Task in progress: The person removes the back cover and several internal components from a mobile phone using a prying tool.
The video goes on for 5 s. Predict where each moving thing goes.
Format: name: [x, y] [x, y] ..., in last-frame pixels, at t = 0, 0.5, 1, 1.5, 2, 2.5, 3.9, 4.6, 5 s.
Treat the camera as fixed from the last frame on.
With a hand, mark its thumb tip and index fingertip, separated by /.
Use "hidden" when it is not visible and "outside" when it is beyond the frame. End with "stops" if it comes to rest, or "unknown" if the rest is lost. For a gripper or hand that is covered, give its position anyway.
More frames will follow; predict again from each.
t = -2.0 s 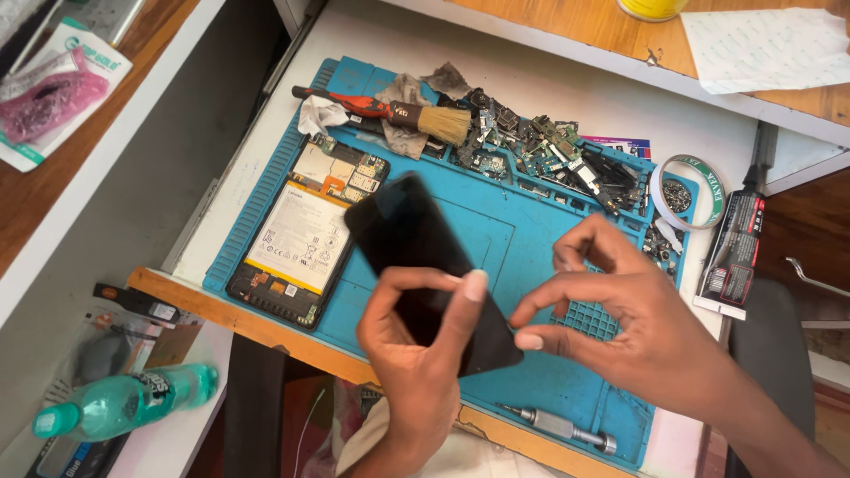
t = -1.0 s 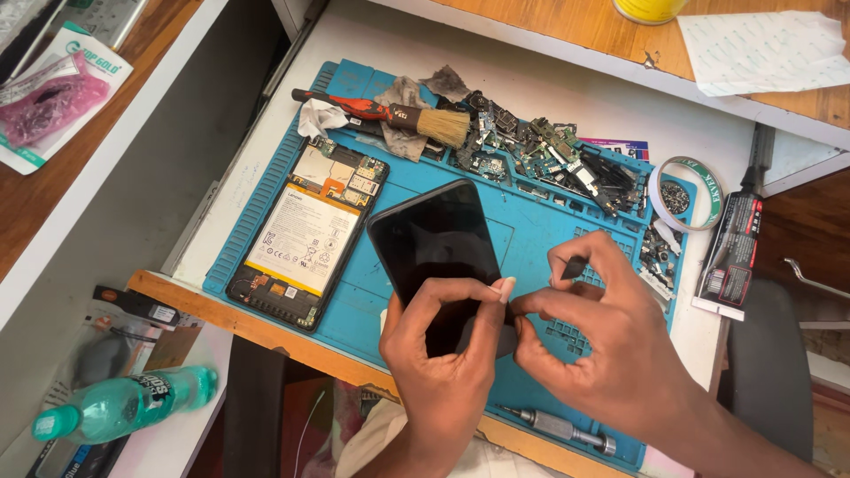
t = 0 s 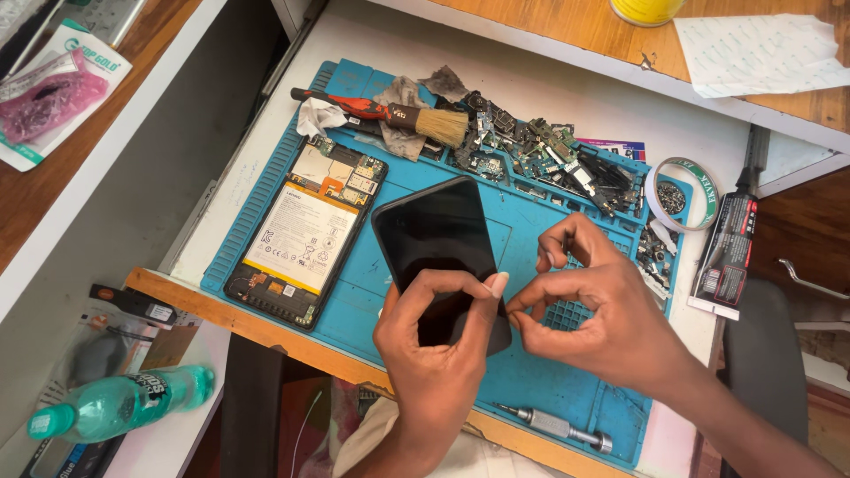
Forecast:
black smartphone: [442, 266] [452, 267] [462, 275] [459, 278] [468, 279] [464, 278] [418, 265] stops
small black prying pick: [579, 250] [583, 243] hidden hidden hidden hidden [507, 308] [514, 331] [513, 342]
left hand: [499, 284]/[482, 293] [504, 288]/[498, 295] [517, 283]/[490, 282] [508, 285]/[482, 282] [521, 285]/[493, 279] [515, 287]/[488, 276] [466, 271]/[440, 268] [448, 266]/[433, 270] [422, 265]/[402, 271]
right hand: [522, 327]/[518, 310] [530, 338]/[536, 315] [544, 341]/[546, 315] [540, 338]/[546, 336] [616, 186]/[639, 175] [624, 183]/[605, 149] [522, 314]/[516, 298] [530, 338]/[526, 333] [530, 351]/[526, 340]

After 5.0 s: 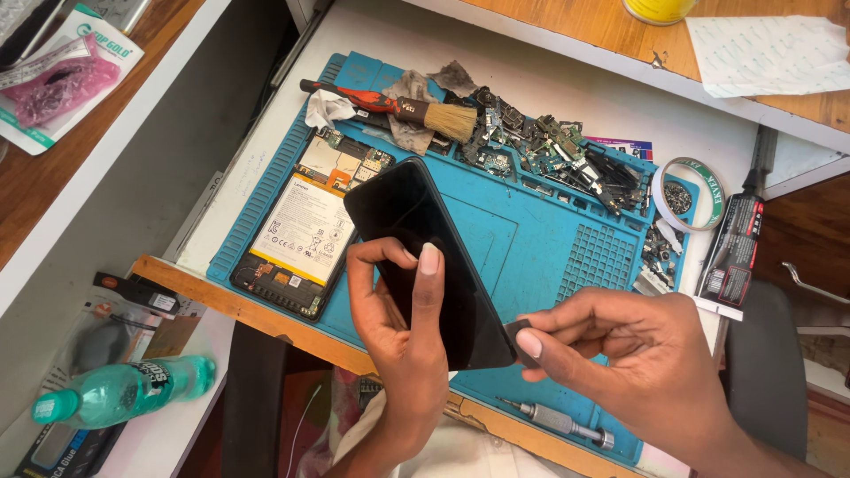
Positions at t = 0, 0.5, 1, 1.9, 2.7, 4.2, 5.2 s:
black smartphone: [432, 263] [433, 263] [416, 267] [417, 284] [417, 279] [474, 298] [505, 305]
small black prying pick: [519, 337] [517, 332] [514, 320] [514, 318] [508, 312] [545, 320] [569, 320]
left hand: [431, 257]/[411, 264] [438, 257]/[415, 266] [460, 269]/[406, 287] [481, 298]/[415, 312] [468, 297]/[413, 308] [521, 309]/[453, 238] [542, 324]/[500, 276]
right hand: [536, 346]/[532, 336] [529, 336]/[525, 325] [527, 338]/[529, 322] [531, 336]/[525, 324] [521, 330]/[519, 311] [544, 326]/[569, 325] [570, 323]/[587, 321]

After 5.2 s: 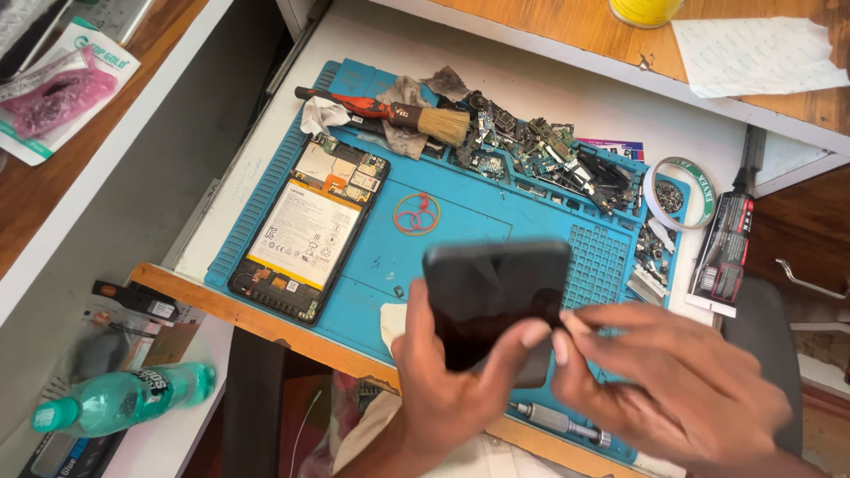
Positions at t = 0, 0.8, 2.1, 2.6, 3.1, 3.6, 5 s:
black smartphone: [497, 308] [486, 300] [496, 318] [535, 303] [527, 308] [522, 303] [556, 301]
small black prying pick: [559, 323] [595, 280] [571, 309] [602, 309] [617, 279] [605, 278] hidden
left hand: [533, 326]/[492, 280] [523, 307]/[485, 253] [544, 344]/[497, 293] [552, 326]/[509, 302] [546, 324]/[517, 297] [542, 314]/[514, 286] [561, 327]/[519, 312]
right hand: [561, 325]/[577, 323] [612, 279]/[612, 253] [589, 303]/[591, 288] [621, 305]/[630, 293] [643, 274]/[639, 252] [638, 270]/[629, 257] [667, 322]/[638, 288]

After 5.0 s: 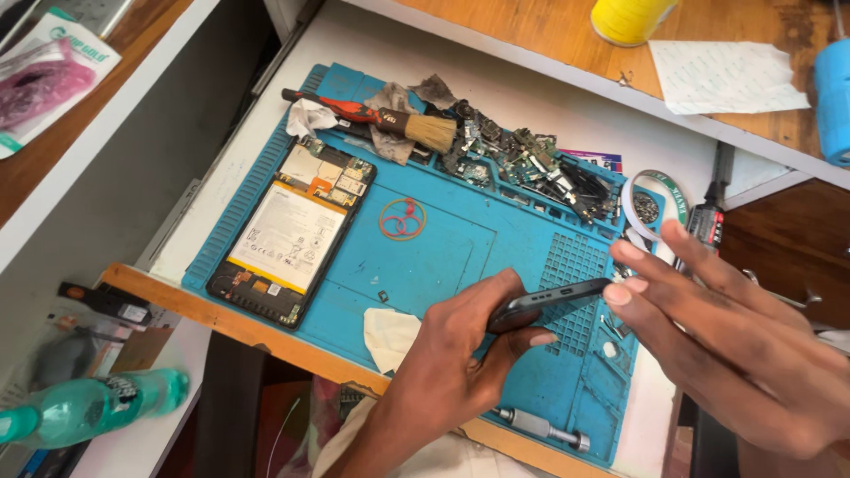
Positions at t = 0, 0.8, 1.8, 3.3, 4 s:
black smartphone: [545, 308] [559, 309] [553, 328] [580, 336] [584, 322]
small black prying pick: hidden [618, 297] [608, 331] [607, 338] hidden
left hand: [548, 334]/[508, 319] [561, 340]/[519, 314] [578, 358]/[559, 326] [602, 353]/[581, 309] [602, 346]/[567, 313]
right hand: [650, 329]/[623, 296] [649, 289]/[639, 279] [652, 313]/[630, 297] [635, 359]/[627, 328] [640, 407]/[603, 339]

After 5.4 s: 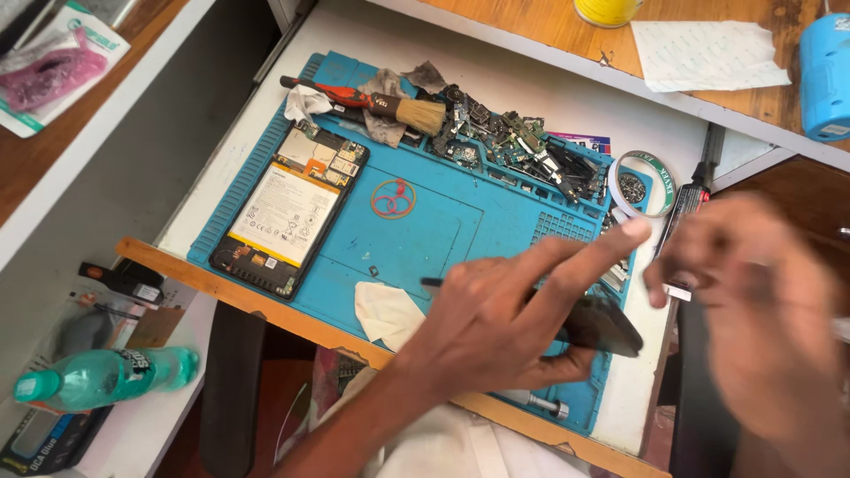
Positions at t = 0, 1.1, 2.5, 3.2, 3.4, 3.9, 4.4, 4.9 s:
black smartphone: [571, 316] [419, 234] [385, 252] [412, 237] [426, 228] [420, 246] [419, 254] [434, 255]
small black prying pick: hidden hidden [500, 288] [516, 285] [528, 277] [517, 311] [517, 303] [516, 294]
left hand: [599, 357]/[617, 235] [447, 223]/[415, 197] [445, 239]/[396, 220] [491, 268]/[374, 202] [501, 277]/[377, 203] [452, 253]/[397, 197] [457, 259]/[407, 212] [460, 249]/[408, 202]
right hand: [736, 259]/[687, 273] [515, 335]/[512, 286] [517, 307]/[503, 281] [536, 292]/[527, 267] [546, 282]/[543, 255] [531, 321]/[527, 293] [524, 320]/[537, 303] [535, 294]/[545, 273]

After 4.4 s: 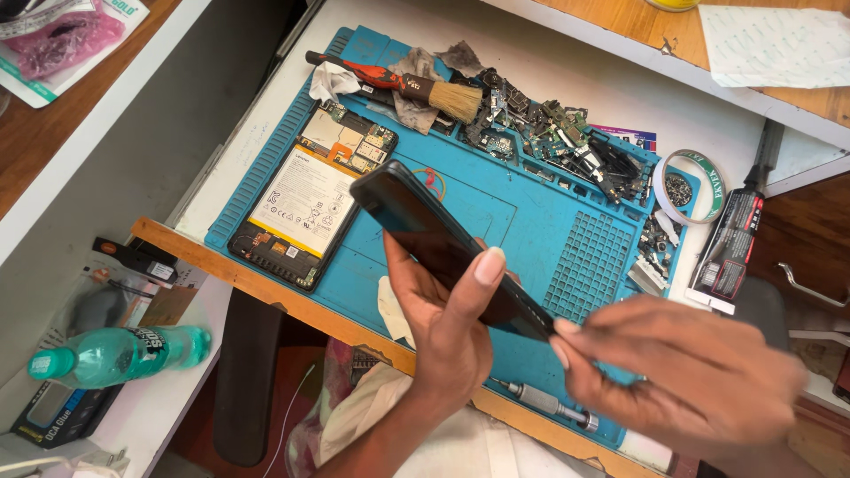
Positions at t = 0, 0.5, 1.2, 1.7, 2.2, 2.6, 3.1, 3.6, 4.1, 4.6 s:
black smartphone: [448, 252] [464, 253] [448, 268] [496, 265] [506, 263] [514, 260] [534, 261] [573, 276] [568, 271] [555, 264]
small black prying pick: [554, 311] [553, 301] [555, 309] [556, 316] [574, 329] [579, 320] [749, 348] [644, 269] [644, 273] [632, 247]
left hand: [491, 262]/[434, 204] [497, 251]/[435, 192] [490, 273]/[437, 232] [478, 239]/[481, 200] [571, 298]/[516, 200] [591, 347]/[496, 191] [607, 342]/[469, 146] [629, 370]/[530, 171] [623, 347]/[500, 170] [599, 324]/[509, 208]
right hand: [565, 334]/[582, 316] [575, 302]/[588, 280] [544, 323]/[546, 334] [577, 319]/[571, 291] [592, 322]/[583, 299] [608, 319]/[599, 295] [743, 321]/[732, 339] [663, 259]/[667, 245] [653, 274]/[670, 262] [642, 252]/[667, 246]

